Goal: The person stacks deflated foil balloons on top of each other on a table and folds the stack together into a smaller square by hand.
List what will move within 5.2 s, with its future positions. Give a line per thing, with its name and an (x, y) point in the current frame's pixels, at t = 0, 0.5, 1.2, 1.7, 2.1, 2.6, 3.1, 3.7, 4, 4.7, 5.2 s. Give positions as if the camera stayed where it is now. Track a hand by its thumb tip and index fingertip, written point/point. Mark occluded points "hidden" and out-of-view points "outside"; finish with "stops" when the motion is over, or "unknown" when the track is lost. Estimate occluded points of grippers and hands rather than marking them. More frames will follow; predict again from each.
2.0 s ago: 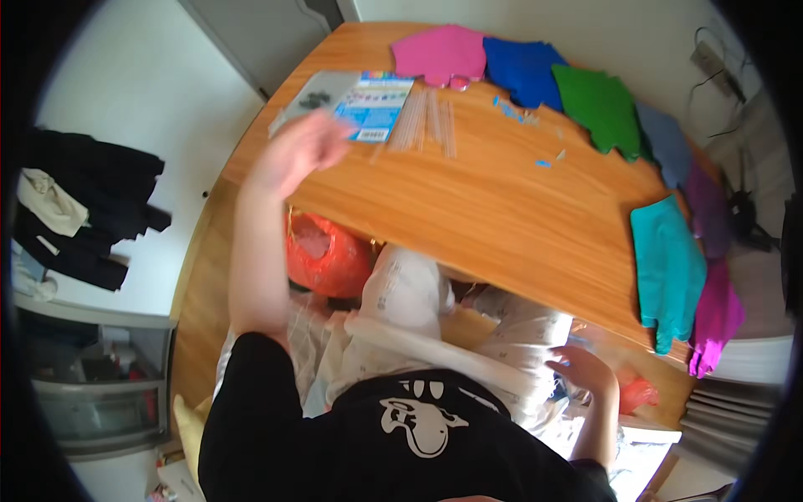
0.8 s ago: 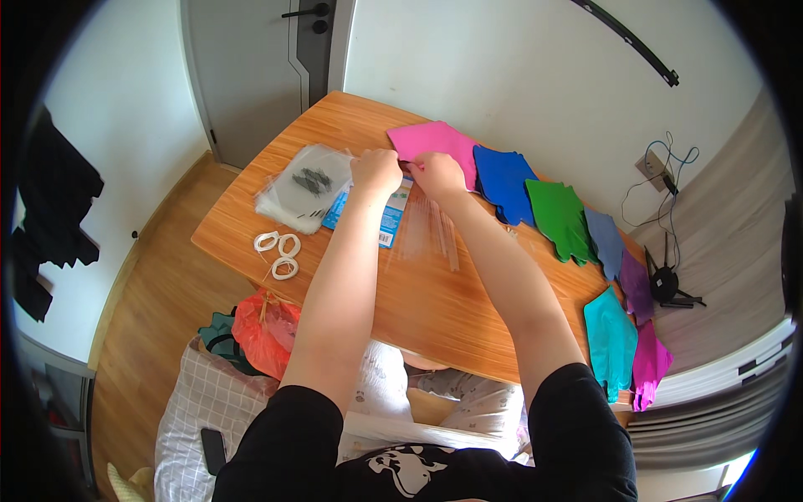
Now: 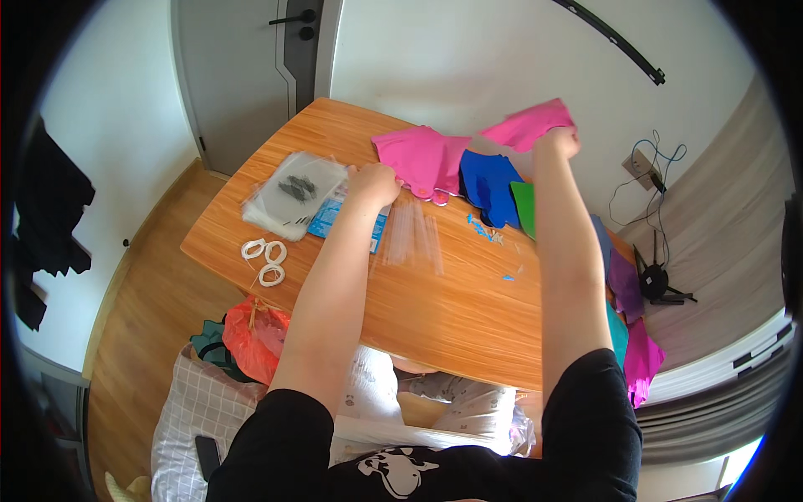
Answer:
pink foil balloon: (527, 125) (479, 316) (478, 388) stops
royal blue foil balloon: (489, 183) (489, 183) (493, 176) (496, 176) (542, 174) (500, 271) (456, 340) (468, 324) stops
green foil balloon: (524, 207) (524, 207) (524, 207) (524, 207) (524, 207) (524, 207) (524, 207) (545, 204) (540, 205) (565, 209) (556, 201)
left hand: (400, 181)/(389, 182) (425, 183)/(420, 170) (436, 256)/(442, 191) (460, 235)/(463, 188) (497, 221)/(485, 196) (478, 210)/(469, 190) (482, 295)/(500, 246) (498, 288)/(546, 247) (510, 245)/(522, 206) (529, 240)/(535, 213) (566, 237)/(560, 202)
right hand: (569, 120)/(565, 119) (499, 365)/(497, 347) (467, 197)/(474, 194) (485, 188)/(486, 191) (571, 172)/(566, 173) (522, 341)/(519, 324) (527, 273)/(527, 265) (535, 220)/(537, 216) (534, 218)/(536, 216) (583, 206)/(579, 209) (566, 211)/(567, 209)

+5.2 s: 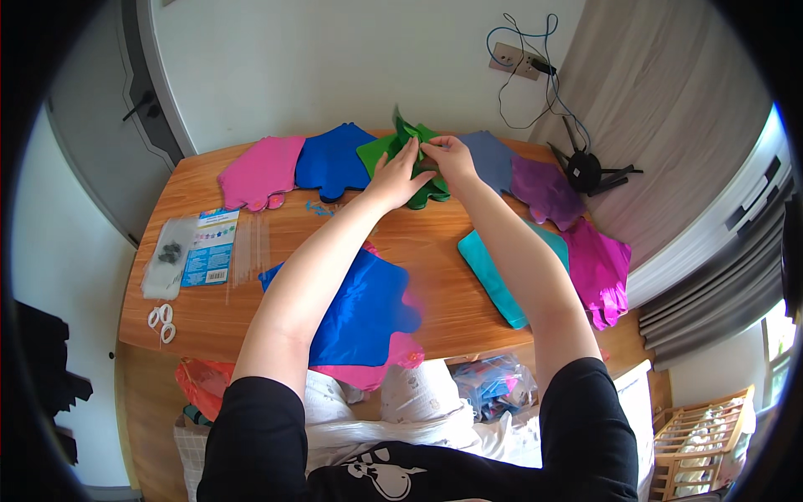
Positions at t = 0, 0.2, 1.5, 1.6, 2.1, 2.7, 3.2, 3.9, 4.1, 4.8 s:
green foil balloon: (412, 141) (415, 136) (352, 303) stops
grey-blue foil balloon: (489, 158) (489, 158) (489, 158) (489, 158) (477, 151) (482, 160) (478, 157) (469, 156) (491, 157) (575, 116)
left hand: (434, 172)/(416, 139) (433, 177)/(413, 144) outside outside outside outside (268, 474)/outside (313, 449)/(316, 444) (313, 436)/(316, 432) (310, 436)/(312, 431)
right hand: (425, 144)/(428, 142) (437, 136)/(439, 136) (409, 338)/(402, 307) (427, 283)/(427, 258) (469, 161)/(473, 153) (482, 147)/(491, 149) (475, 154)/(477, 155) (472, 150)/(476, 151) (509, 133)/(511, 134) (598, 110)/(602, 112)

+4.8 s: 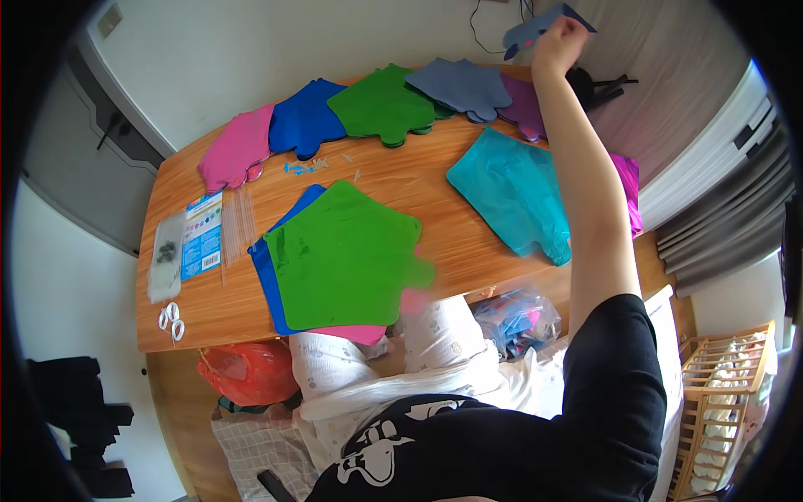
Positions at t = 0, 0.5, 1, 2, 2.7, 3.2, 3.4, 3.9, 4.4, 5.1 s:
grey-blue foil balloon: (542, 29) (330, 252) (340, 259) stops
purple foil balloon: (522, 105) (522, 105) (522, 105) (522, 105) (522, 105) (526, 104) (516, 109) (520, 110) (532, 105) (546, 95)
left hand: (333, 404)/(335, 399) (329, 426)/(330, 422) (341, 442)/(341, 438) (295, 398)/(291, 382) (240, 281)/(239, 266) (245, 285)/(244, 272) (247, 284)/(246, 272) (252, 280)/(249, 264) (483, 146)/(482, 127) (518, 133)/(507, 111)
right hand: (566, 19)/(570, 21) (387, 305)/(370, 290) outside (427, 500)/outside (488, 114)/(493, 113) (500, 105)/(505, 106) (506, 101)/(516, 100) (517, 90)/(535, 101) (499, 120)/(506, 109) (553, 79)/(559, 85)

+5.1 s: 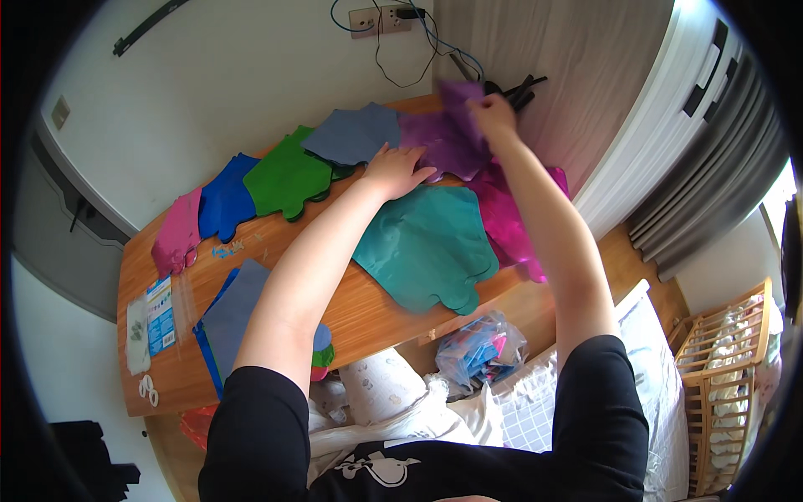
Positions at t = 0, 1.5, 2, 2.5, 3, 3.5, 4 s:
purple foil balloon: (462, 119) (283, 330) (264, 334) (264, 334) (264, 334) hidden hidden
magenta foil balloon: (512, 213) (512, 213) (522, 204) (604, 123) (294, 279) (295, 315) (295, 317)
left hand: (432, 169)/(421, 147) (266, 319)/(256, 281) (514, 279)/(516, 236) (513, 270)/(506, 225) (153, 317)/(193, 274) (234, 354)/(221, 331) (406, 356)/(383, 319)
right hand: (466, 100)/(477, 104) (524, 255)/(521, 241) (522, 232)/(527, 220) (642, 121)/(651, 120) (318, 372)/(312, 359) (374, 328)/(366, 312) (436, 288)/(436, 278)

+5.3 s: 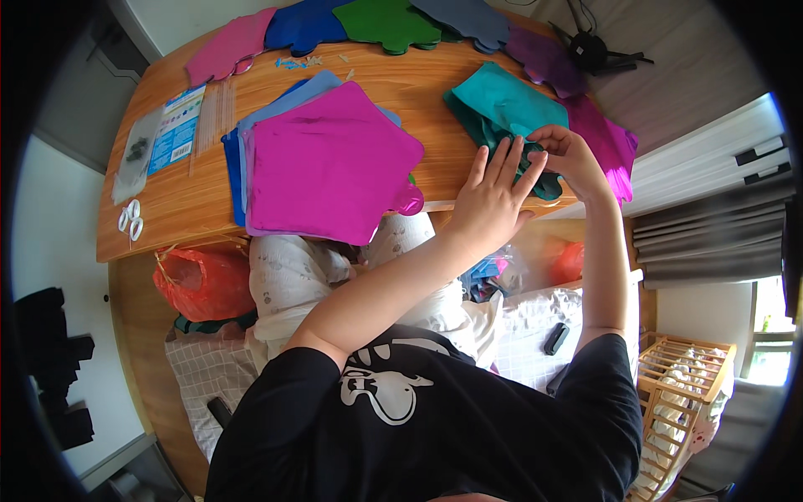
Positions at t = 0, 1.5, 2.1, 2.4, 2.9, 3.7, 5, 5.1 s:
grey-blue foil balloon: (301, 97) (301, 97) (305, 103) (315, 105) (313, 106) hidden hidden hidden
magenta foil balloon: (330, 166) (330, 166) (298, 184) hidden hidden hidden hidden hidden
teal foil balloon: (508, 113) (350, 149) (333, 167) (327, 163) (329, 161) (330, 145) (331, 154) (329, 153)
left hand: (528, 212)/(540, 153) (240, 219)/(229, 178) (254, 193)/(239, 158) (271, 200)/(258, 160) (263, 208)/(248, 166) (315, 252)/(255, 180) (278, 228)/(240, 178) (249, 205)/(227, 149)
right hand: (532, 154)/(529, 139) (403, 233)/(386, 240) (421, 206)/(420, 174) (420, 186)/(423, 154) (422, 208)/(436, 168) (423, 200)/(432, 151) (435, 185)/(427, 150) (433, 186)/(426, 149)

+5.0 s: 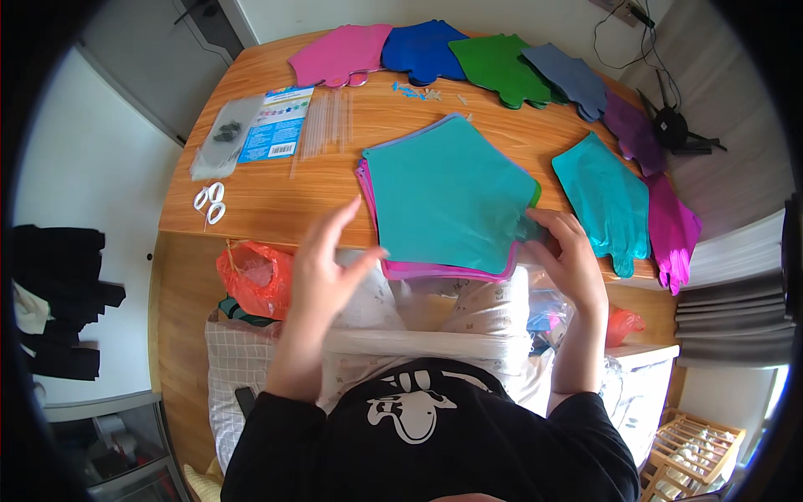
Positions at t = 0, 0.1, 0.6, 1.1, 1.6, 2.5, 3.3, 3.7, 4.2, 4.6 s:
left hand: (383, 256)/(356, 199) (356, 226)/(344, 165) (362, 197)/(388, 143) (363, 195)/(384, 145) (358, 191)/(378, 148) (356, 194)/(375, 148) (354, 191)/(373, 149) (354, 193)/(372, 154) (350, 192)/(369, 154) (347, 191)/(368, 154)
right hand: (533, 245)/(533, 212) (531, 246)/(532, 211) (527, 253)/(544, 203) (515, 249)/(534, 195) (516, 250)/(535, 196) (524, 234)/(526, 191) (522, 237)/(532, 189) (525, 230)/(530, 184) (539, 237)/(553, 196) (502, 271)/(521, 238)

